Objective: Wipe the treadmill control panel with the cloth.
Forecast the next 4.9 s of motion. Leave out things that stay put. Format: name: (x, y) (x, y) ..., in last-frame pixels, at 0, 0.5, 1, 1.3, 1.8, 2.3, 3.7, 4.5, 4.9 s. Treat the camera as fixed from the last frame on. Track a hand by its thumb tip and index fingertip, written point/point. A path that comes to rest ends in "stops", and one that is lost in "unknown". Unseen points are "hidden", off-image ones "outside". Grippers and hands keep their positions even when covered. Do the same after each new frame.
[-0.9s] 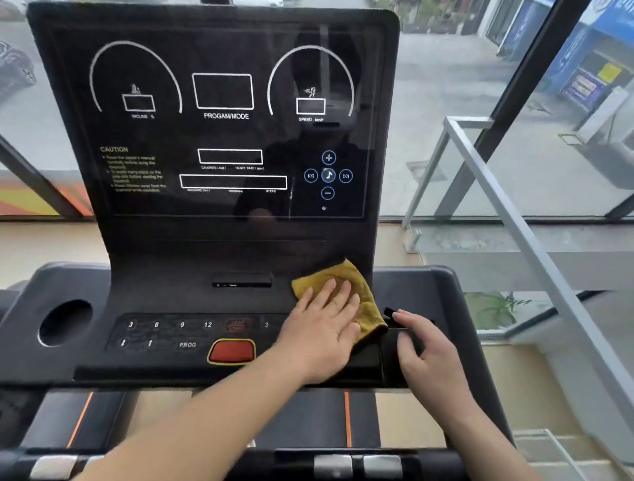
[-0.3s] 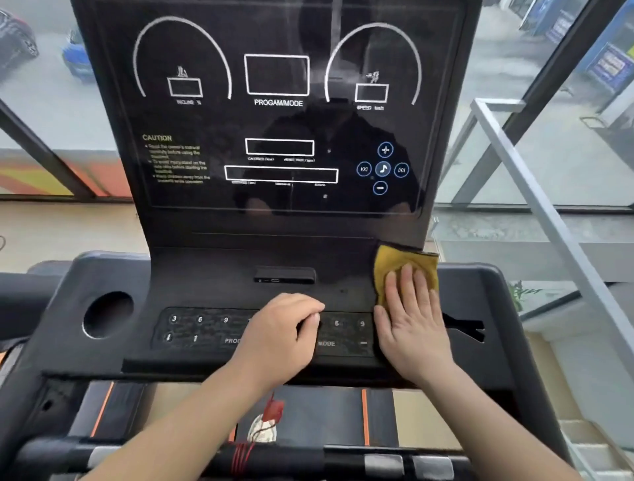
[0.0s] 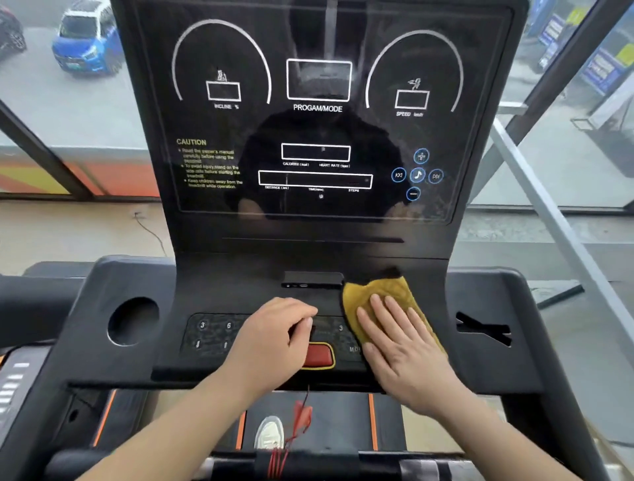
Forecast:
yellow cloth with dark edging: (386, 307) (355, 320) (204, 306) (196, 288) (257, 256) (338, 204) (222, 187) (220, 261) (274, 311)
left hand: (305, 321)/(314, 316) (282, 321)/(293, 318) (172, 333)/(196, 311) (235, 310)/(212, 270) (240, 285)/(255, 261) (334, 240)/(340, 205) (211, 240)/(232, 205) (211, 289)/(222, 271) (285, 329)/(288, 324)
right hand: (367, 341)/(362, 307) (318, 349)/(332, 309) (183, 359)/(170, 317) (261, 301)/(249, 289) (337, 304)/(318, 299) (406, 264)/(388, 256) (234, 255)/(226, 218) (302, 292)/(281, 280) (342, 340)/(323, 331)

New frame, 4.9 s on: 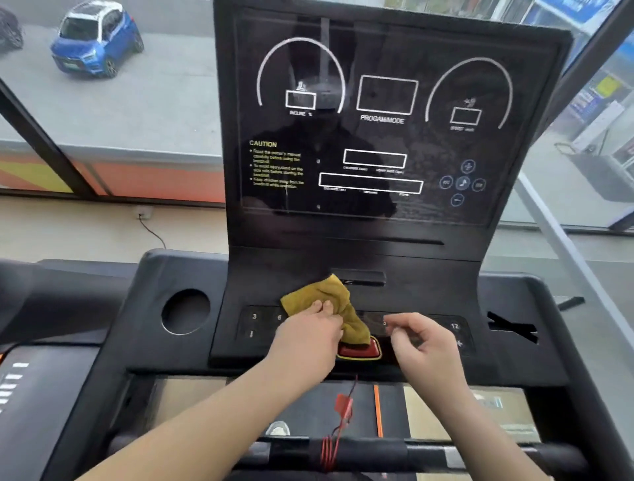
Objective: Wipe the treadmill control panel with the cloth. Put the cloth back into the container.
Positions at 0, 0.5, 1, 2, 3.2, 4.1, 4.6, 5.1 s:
yellow cloth with dark edging: (325, 305) (462, 339) outside hidden hidden hidden hidden hidden
left hand: (338, 322)/(337, 318) (475, 364)/(474, 352) outside/(385, 464) unknown
right hand: (396, 333)/(382, 323) (523, 376)/(510, 367) outside/(376, 448) unknown

